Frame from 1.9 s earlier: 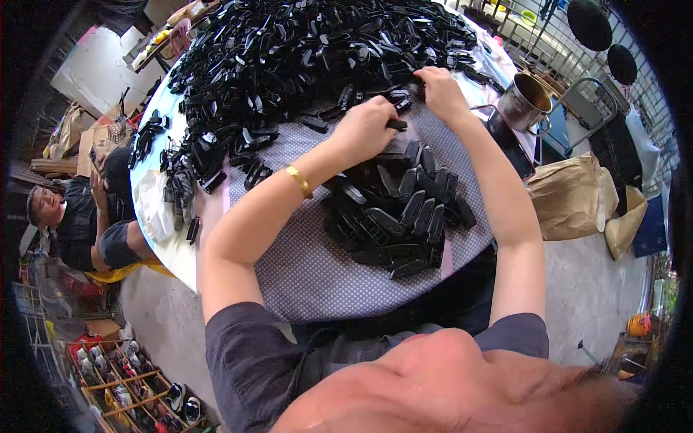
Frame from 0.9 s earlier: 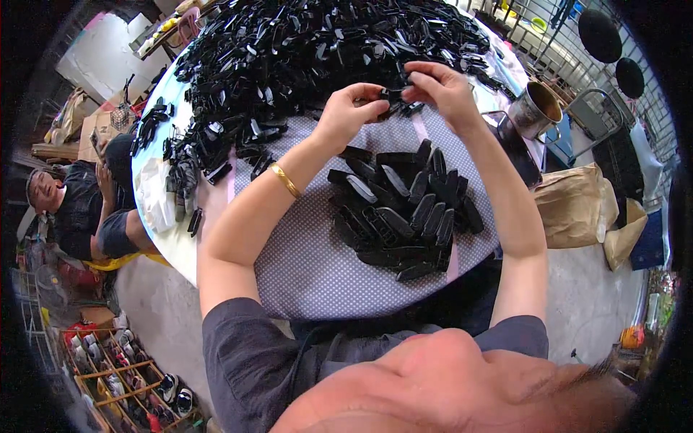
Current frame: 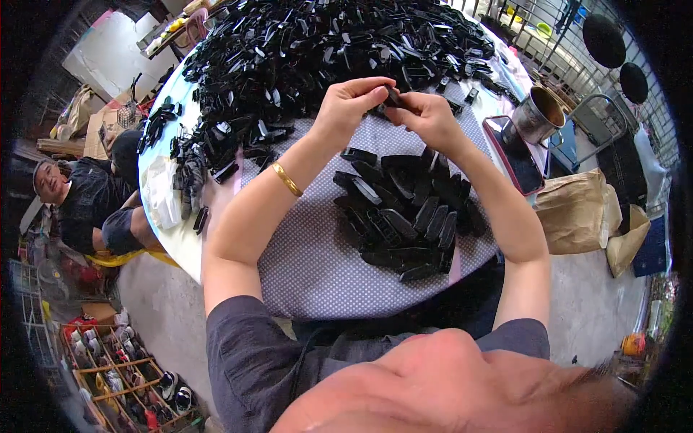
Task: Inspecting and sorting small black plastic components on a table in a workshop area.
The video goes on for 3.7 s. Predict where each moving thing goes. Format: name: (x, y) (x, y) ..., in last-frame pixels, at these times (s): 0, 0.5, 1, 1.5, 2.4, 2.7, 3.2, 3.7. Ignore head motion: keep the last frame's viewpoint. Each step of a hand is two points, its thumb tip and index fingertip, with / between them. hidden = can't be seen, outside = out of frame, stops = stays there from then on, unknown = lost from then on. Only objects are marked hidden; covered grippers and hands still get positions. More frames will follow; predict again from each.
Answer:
black plastic component: (392, 97) (391, 94) (392, 136) hidden hidden hidden hidden hidden
black plastic component: (452, 106) (452, 106) (446, 100) (385, 109) (380, 132) hidden hidden hidden
black plastic component: hidden hidden hidden hidden (405, 101) (397, 114) (386, 116) (399, 103)
left hand: (382, 92)/(390, 83) (383, 88)/(391, 80) (402, 145)/(402, 135) (382, 104)/(385, 100) (381, 137)/(391, 123) (385, 102)/(379, 100) (372, 106)/(373, 92) (392, 106)/(396, 91)
right hand: (387, 114)/(389, 110) (385, 111)/(385, 109) (440, 108)/(448, 94) (385, 119)/(379, 94) (410, 104)/(406, 93) (400, 115)/(394, 108) (396, 122)/(386, 111) (410, 106)/(403, 98)

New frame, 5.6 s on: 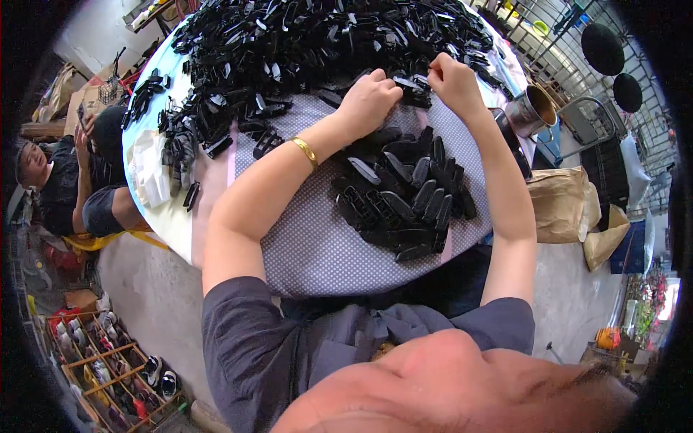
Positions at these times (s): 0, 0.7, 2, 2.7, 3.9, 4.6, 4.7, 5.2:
black plastic component: hidden hidden (410, 83) (398, 92) hidden hidden hidden hidden
black plastic component: hidden hidden hidden (414, 36) (397, 68) (393, 70) (391, 70) (388, 67)
left hand: (391, 109)/(397, 97) (391, 83)/(392, 74) (391, 89)/(392, 80) (382, 96)/(377, 89) (385, 76)/(383, 59) (379, 69)/(390, 64) (386, 74)/(393, 62) (379, 73)/(381, 60)
right hand: (431, 71)/(432, 66) (403, 82)/(400, 69) (414, 98)/(412, 77) (418, 47)/(417, 34) (408, 75)/(412, 65) (401, 79)/(398, 70) (406, 75)/(406, 65) (401, 82)/(400, 67)

